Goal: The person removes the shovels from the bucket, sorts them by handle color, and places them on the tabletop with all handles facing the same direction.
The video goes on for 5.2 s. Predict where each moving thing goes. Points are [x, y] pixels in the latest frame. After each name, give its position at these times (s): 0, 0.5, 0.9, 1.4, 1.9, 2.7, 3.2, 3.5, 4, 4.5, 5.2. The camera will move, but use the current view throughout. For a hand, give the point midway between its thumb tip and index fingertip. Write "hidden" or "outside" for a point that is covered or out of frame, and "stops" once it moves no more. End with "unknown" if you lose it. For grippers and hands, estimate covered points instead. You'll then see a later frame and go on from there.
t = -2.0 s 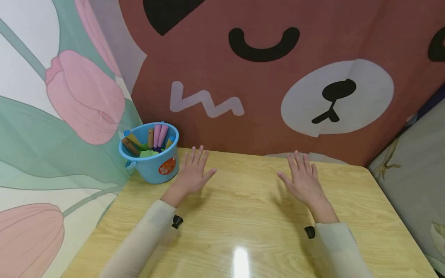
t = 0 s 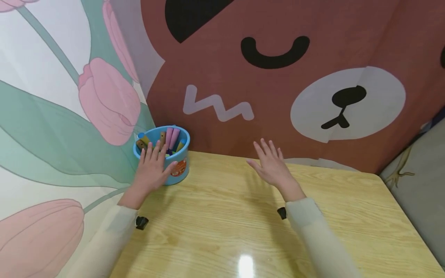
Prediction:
left hand: [172, 153] [160, 152] [152, 151] unknown
right hand: [253, 151] [240, 147] unknown

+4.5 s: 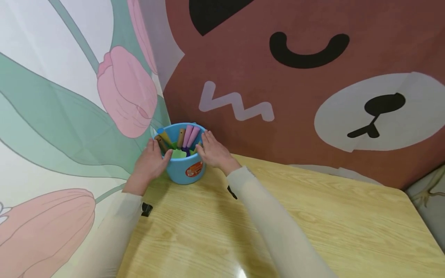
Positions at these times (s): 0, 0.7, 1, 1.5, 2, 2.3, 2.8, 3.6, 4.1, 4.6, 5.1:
blue plastic bucket: [183, 154] [187, 158] [189, 159] [193, 162] [195, 164] [197, 165] [201, 168] [206, 170] [210, 173] [214, 174] [217, 176]
green pointed shovel with yellow handle: hidden hidden hidden hidden [208, 161] [210, 163] [214, 166] [220, 168] [223, 170] [227, 172] [230, 174]
right hand: [201, 140] [205, 143] [208, 144] [213, 147] [216, 149] [219, 150] [223, 153] [229, 156] [234, 160] [237, 161] [241, 163]

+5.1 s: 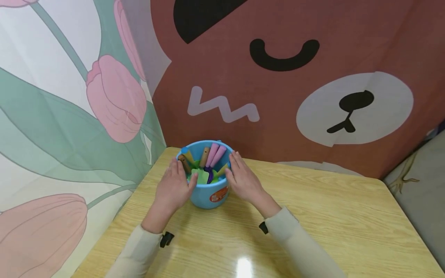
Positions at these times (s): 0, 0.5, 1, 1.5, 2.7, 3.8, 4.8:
blue plastic bucket: [207, 175] [212, 176] hidden hidden [233, 181] [237, 185] [237, 184]
green pointed shovel with yellow handle: [220, 173] [224, 174] hidden hidden [244, 181] [249, 184] [249, 184]

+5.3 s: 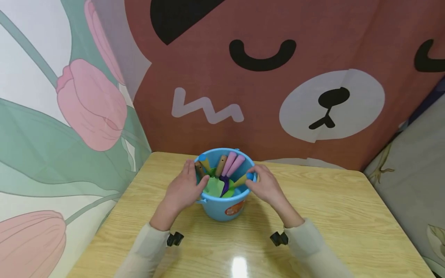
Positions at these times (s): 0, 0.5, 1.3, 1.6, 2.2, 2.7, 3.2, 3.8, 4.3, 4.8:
green pointed shovel with yellow handle: [237, 184] [244, 184] [249, 175] [249, 172] [249, 169] [252, 164] [260, 159] [271, 154] [285, 152] [295, 154]
right hand: [249, 178] [251, 170] [257, 153] [259, 149] [262, 143] [267, 138] [279, 131] [295, 127] [312, 127] [324, 134]

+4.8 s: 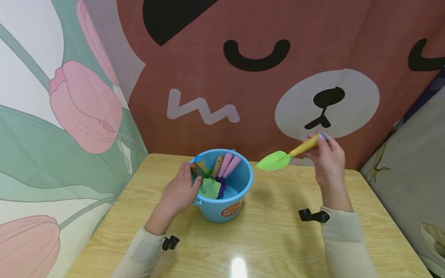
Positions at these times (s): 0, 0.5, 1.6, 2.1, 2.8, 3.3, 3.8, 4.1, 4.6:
green pointed shovel with yellow handle: [290, 154] [296, 156] [293, 162] [294, 164] [294, 168] [293, 169] stops
right hand: [319, 134] [327, 140] [323, 152] [323, 156] [321, 161] [320, 164] [318, 165] stops

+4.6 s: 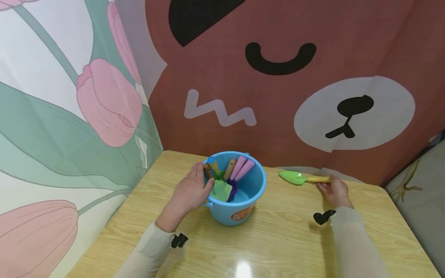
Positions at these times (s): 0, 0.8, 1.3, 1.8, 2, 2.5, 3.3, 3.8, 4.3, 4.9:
right hand: [336, 177] [340, 178] [345, 179] [345, 177] [344, 175] [339, 170] [335, 166] [329, 163] [323, 161] [315, 157]

